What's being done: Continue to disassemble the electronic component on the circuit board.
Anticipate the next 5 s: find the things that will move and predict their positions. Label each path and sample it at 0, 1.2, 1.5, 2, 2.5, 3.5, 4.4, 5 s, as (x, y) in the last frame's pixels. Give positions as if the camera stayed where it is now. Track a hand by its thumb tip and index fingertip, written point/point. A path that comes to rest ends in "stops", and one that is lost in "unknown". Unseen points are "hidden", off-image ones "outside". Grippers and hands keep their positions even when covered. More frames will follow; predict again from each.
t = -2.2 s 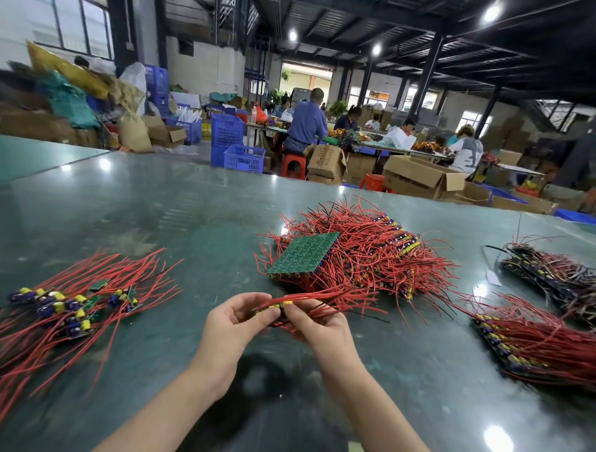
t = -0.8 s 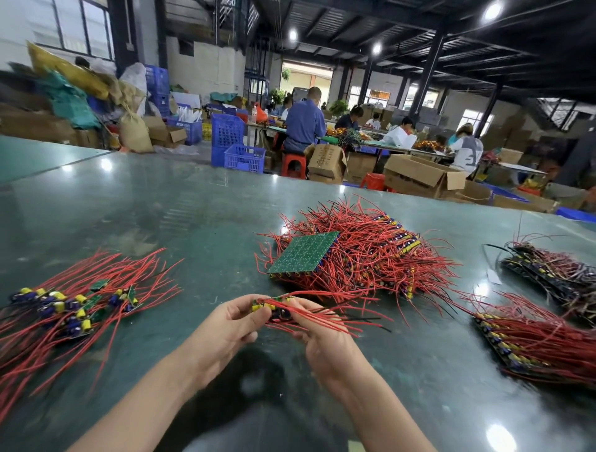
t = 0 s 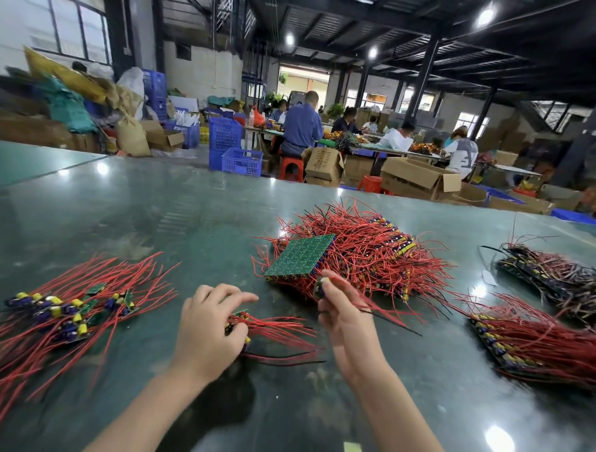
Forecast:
strip of wired circuit boards: (237, 328) (223, 321) stops
small wired circuit module: (320, 288) (286, 328) (282, 326) (270, 327) (265, 332) (274, 324) (270, 311) (285, 329)
left hand: (240, 326)/(257, 306) (282, 330)/(294, 318) (292, 331)/(292, 321) (273, 323)/(275, 322) (276, 336)/(271, 335) (280, 330)/(278, 326) (278, 320)/(269, 302) (287, 339)/(292, 329)
right hand: (317, 287)/(316, 275) (289, 301)/(288, 314) (285, 303)/(283, 311) (298, 300)/(291, 310) (325, 285)/(314, 288) (277, 313)/(275, 320) (283, 306)/(277, 304) (282, 315)/(278, 314)

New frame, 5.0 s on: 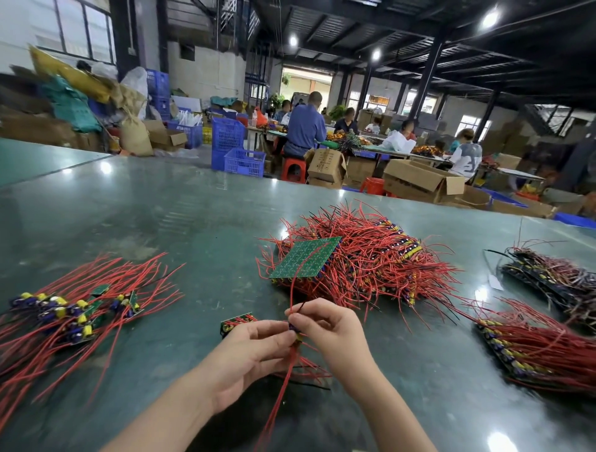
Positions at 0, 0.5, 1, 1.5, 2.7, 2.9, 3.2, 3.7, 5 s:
strip of wired circuit boards: (237, 325) (237, 325) (237, 325) (237, 325) (237, 325) (237, 325) (237, 325) hidden (249, 339)
small wired circuit module: (293, 333) (294, 337) (280, 344) (282, 331) (249, 322) (248, 324) (265, 313) (289, 321) (143, 319)
left hand: (295, 343)/(299, 333) (296, 331)/(303, 337) (284, 323)/(295, 345) (287, 318)/(281, 352) (265, 316)/(269, 309) (269, 318)/(273, 309) (265, 318)/(272, 310) (290, 332)/(290, 320) (251, 326)/(245, 330)
right hand: (289, 319)/(287, 317) (293, 312)/(290, 311) (293, 311)/(290, 314) (299, 304)/(296, 316) (330, 291)/(317, 301) (336, 288)/(322, 301) (363, 277)/(344, 276) (298, 305)/(288, 317) (275, 332)/(266, 335)

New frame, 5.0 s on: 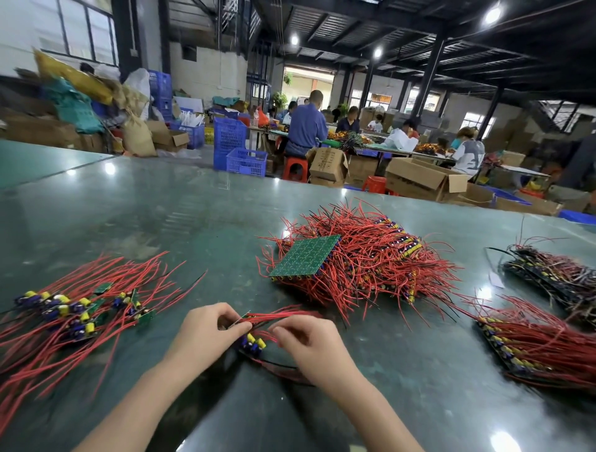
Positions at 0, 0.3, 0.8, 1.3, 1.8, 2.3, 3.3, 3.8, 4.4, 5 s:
small wired circuit module: hidden hidden hidden hidden (276, 308) (275, 311) (261, 302) (282, 308) (235, 279) (282, 324)
small wired circuit module: hidden hidden hidden hidden (291, 310) (288, 315) (310, 295) (285, 323) (250, 361) (250, 361)
left hand: (250, 323)/(244, 327) (254, 315)/(244, 332) (275, 322)/(274, 317) (273, 315)/(275, 309) (279, 320)/(280, 307) (273, 317)/(282, 311) (265, 304)/(269, 294) (285, 320)/(288, 305) (234, 283)/(240, 283) (283, 314)/(292, 322)
right hand: (274, 329)/(264, 332) (250, 359)/(253, 333) (277, 331)/(287, 308) (288, 311)/(288, 311) (281, 309)/(279, 306) (273, 316)/(273, 311) (302, 302)/(300, 290) (291, 306)/(280, 293) (362, 294)/(350, 281) (287, 315)/(284, 312)

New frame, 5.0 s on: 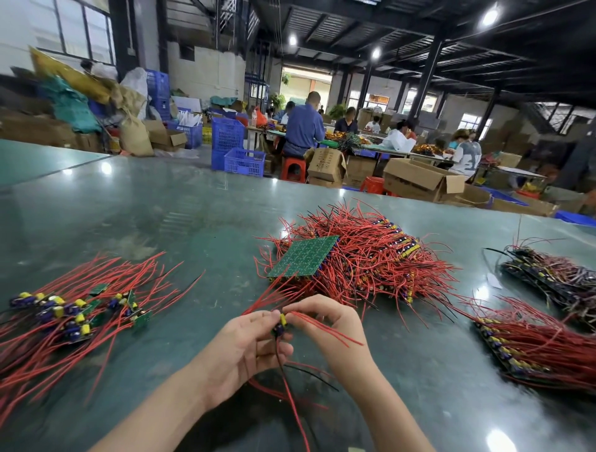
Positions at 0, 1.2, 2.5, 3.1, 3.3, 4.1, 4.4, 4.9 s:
small wired circuit module: (279, 325) (256, 329) (269, 322) (307, 320) (298, 339) (283, 348) (289, 359) (293, 372)
left hand: (281, 315)/(290, 324) (286, 324)/(280, 340) (269, 306)/(270, 308) (285, 330)/(291, 316) (294, 340)/(290, 325) (290, 343)/(299, 341) (297, 354)/(305, 353) (302, 369)/(308, 368)
right hand: (285, 317)/(282, 313) (299, 312)/(298, 316) (294, 309)/(286, 297) (305, 295)/(296, 295) (286, 314)/(285, 315) (288, 307)/(287, 311) (300, 302)/(299, 305) (333, 287)/(332, 292)

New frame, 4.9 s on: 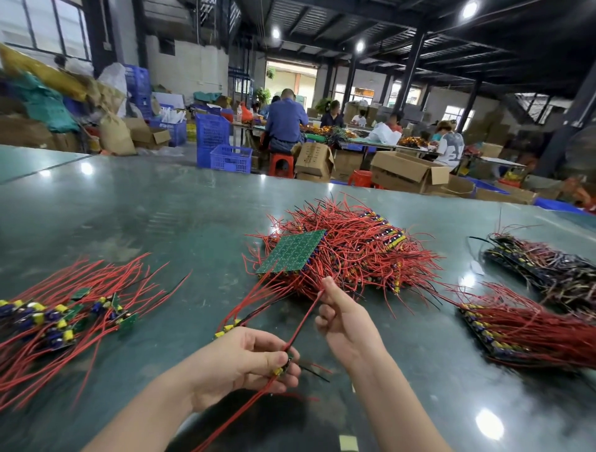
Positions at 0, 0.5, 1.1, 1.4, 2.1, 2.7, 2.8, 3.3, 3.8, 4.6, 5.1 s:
small wired circuit module: (280, 366) (258, 328) (132, 308) (79, 299) stops
small wired circuit module: hidden hidden (241, 357) (247, 332) (260, 316) (271, 327) (273, 330) (280, 338) (293, 356) (274, 319) (252, 302)
left hand: (291, 362)/(298, 362) (261, 319)/(276, 316) (120, 291)/(102, 274) (278, 340)/(254, 321) (257, 323)/(269, 312) (267, 335)/(277, 329) (275, 329)/(282, 331) (282, 338)/(278, 336) (298, 356)/(291, 353) (275, 329)/(277, 312) (250, 297)/(244, 294)
right hand: (320, 280)/(320, 285) (316, 279)/(303, 285) (263, 346)/(264, 342) (272, 341)/(278, 337) (285, 311)/(290, 314) (274, 306)/(276, 305) (273, 309)/(274, 309) (275, 302)/(276, 312) (318, 284)/(320, 281) (310, 288)/(302, 280) (260, 312)/(261, 295)

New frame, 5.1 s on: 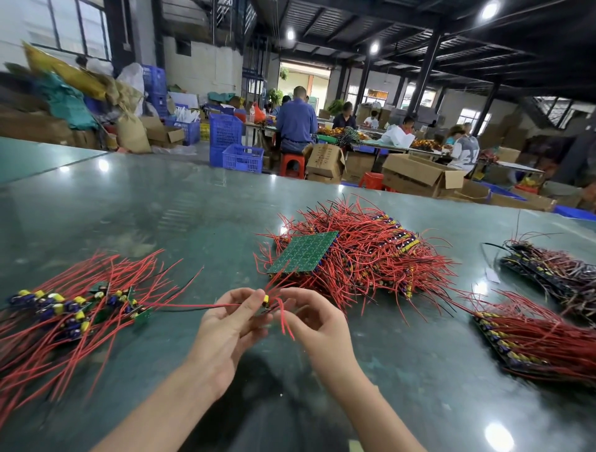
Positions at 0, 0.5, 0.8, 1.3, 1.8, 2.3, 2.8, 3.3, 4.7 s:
small wired circuit module: (265, 302) (294, 302) (290, 319) (284, 328) (281, 333) (274, 337) (265, 335) (261, 330) (120, 296)
left hand: (262, 297)/(257, 293) (273, 304)/(286, 295) (286, 323)/(296, 315) (283, 330)/(286, 323) (293, 325)/(297, 327) (288, 333)/(287, 347) (272, 332)/(266, 343) (275, 327)/(275, 324) (271, 326)/(266, 310)
right hand: (273, 312)/(274, 295) (305, 293)/(301, 292) (292, 300)/(291, 301) (297, 299)/(293, 292) (298, 296)/(293, 307) (305, 296)/(294, 306) (324, 288)/(315, 295) (337, 283)/(328, 288) (280, 322)/(268, 326)

